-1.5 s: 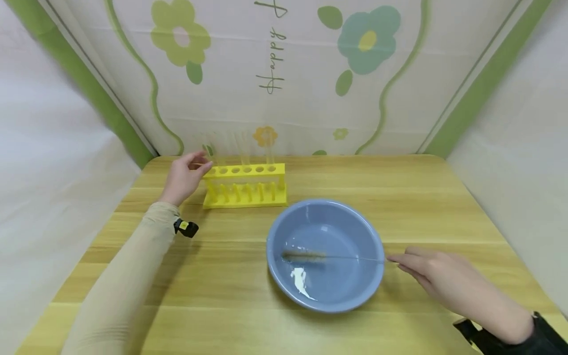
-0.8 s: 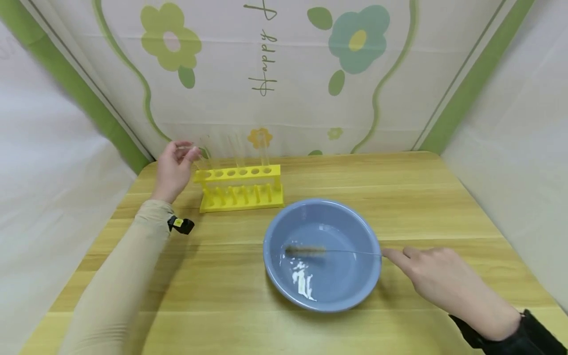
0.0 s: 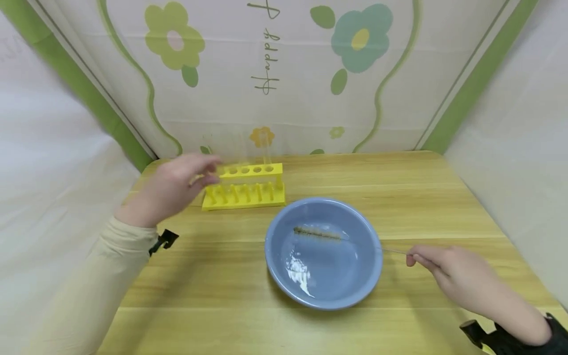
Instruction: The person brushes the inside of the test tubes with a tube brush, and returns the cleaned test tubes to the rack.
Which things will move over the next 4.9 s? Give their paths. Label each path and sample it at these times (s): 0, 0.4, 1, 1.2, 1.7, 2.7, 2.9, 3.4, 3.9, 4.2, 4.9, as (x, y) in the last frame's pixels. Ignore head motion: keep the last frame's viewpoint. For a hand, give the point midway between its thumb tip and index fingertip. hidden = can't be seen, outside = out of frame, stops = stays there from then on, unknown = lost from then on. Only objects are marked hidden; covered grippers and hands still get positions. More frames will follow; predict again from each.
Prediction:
wire-handled tube brush: (348, 240) (351, 236) (348, 240) (349, 242) (340, 243) (325, 247) (324, 247) (318, 247) (309, 247) (307, 248) (295, 242)
clear glass test tube: (202, 173) (239, 204) (242, 210) (244, 210) (252, 215) (260, 219) (261, 219) (262, 219) (276, 230) (282, 234) (291, 238)
left hand: (218, 169) (246, 209) (254, 215) (254, 214) (262, 219) (270, 220) (273, 220) (274, 218) (289, 227) (298, 231) (306, 238)
right hand: (414, 263) (429, 267) (429, 273) (427, 272) (415, 274) (401, 283) (400, 284) (393, 287) (384, 290) (379, 290) (361, 288)

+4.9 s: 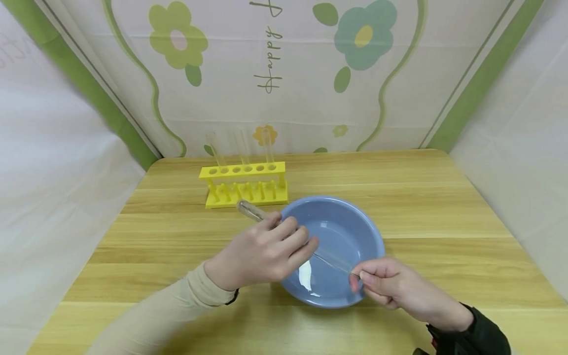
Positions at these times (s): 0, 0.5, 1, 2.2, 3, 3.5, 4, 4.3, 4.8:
wire-handled tube brush: (296, 241) (293, 241) (292, 237) (301, 235) (302, 232) (304, 231) stops
clear glass test tube: (290, 238) (290, 238) (285, 234) (277, 228) (269, 224) (264, 222) (260, 220) stops
left hand: (305, 238) (301, 236) (297, 231) (287, 235) (281, 230) (277, 229) (274, 226) (271, 225) (270, 223)
right hand: (360, 288) (354, 289) (355, 266) (371, 252) (375, 250) (380, 253) (371, 259) (369, 268) (372, 270)

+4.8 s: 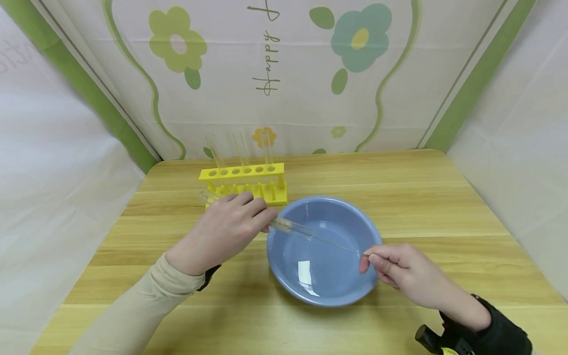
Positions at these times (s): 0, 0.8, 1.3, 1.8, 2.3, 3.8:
wire-handled tube brush: (306, 233) (310, 232) (314, 233) (317, 234) (321, 236) (302, 236)
clear glass test tube: (257, 217) (254, 211) (252, 209) (251, 209) (251, 210) (273, 230)
left hand: (269, 222) (269, 217) (268, 218) (267, 217) (266, 215) (283, 228)
right hand: (370, 268) (379, 267) (383, 269) (390, 271) (395, 273) (372, 262)

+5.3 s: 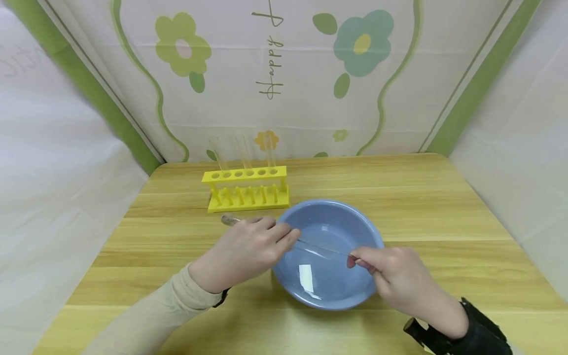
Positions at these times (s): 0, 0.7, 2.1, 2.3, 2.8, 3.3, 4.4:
wire-handled tube brush: (289, 239) (296, 236) (310, 238) (312, 238) (322, 240) stops
clear glass test tube: (280, 238) (281, 235) (277, 229) (275, 229) (263, 219) (258, 217) (257, 222)
left hand: (290, 237) (293, 233) (290, 227) (290, 227) (279, 220) (273, 218) (267, 222)
right hand: (355, 267) (363, 272) (380, 277) (384, 278) (396, 277) (403, 278) (399, 268)

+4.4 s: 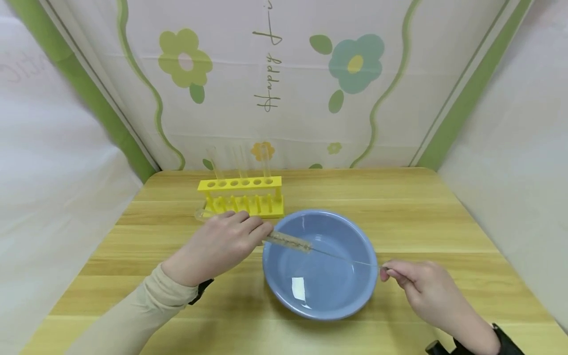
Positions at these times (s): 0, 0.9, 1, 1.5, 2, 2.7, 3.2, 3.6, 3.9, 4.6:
wire-handled tube brush: (319, 250) (316, 249) (316, 250) (308, 252) (298, 249) (286, 242) (284, 241) (284, 239) (286, 238) (293, 237)
clear glass test tube: (252, 231) (254, 233) (254, 233) (266, 241) (279, 247) (280, 242) (277, 240) (274, 239) (271, 236) (271, 232)
left hand: (262, 230) (263, 235) (265, 235) (277, 245) (281, 247) (289, 241) (286, 237) (281, 234) stops
right hand: (389, 278) (396, 269) (396, 268) (392, 263) (378, 259) (355, 257) (343, 268) (347, 273) (350, 273) (359, 273)

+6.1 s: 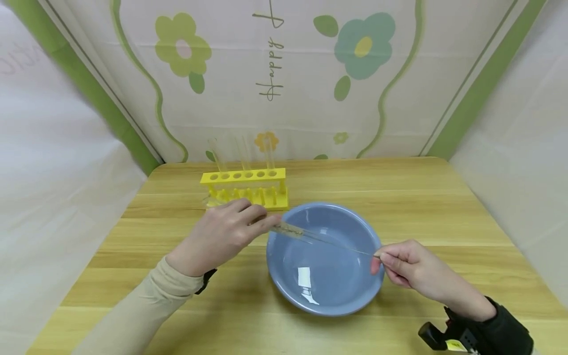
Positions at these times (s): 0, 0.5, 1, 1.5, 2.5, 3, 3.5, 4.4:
wire-handled tube brush: (311, 237) (315, 239) (317, 241) (322, 242) (335, 248) (345, 251) (383, 240) (369, 246)
clear glass test tube: (259, 221) (254, 221) (253, 221) (253, 221) (249, 223) (248, 221) (238, 213) (254, 216)
left hand: (270, 221) (268, 225) (265, 224) (264, 223) (259, 224) (259, 223) (249, 219) (268, 220)
right hand: (381, 269) (385, 270) (388, 272) (393, 273) (407, 278) (418, 279) (452, 271) (447, 272)

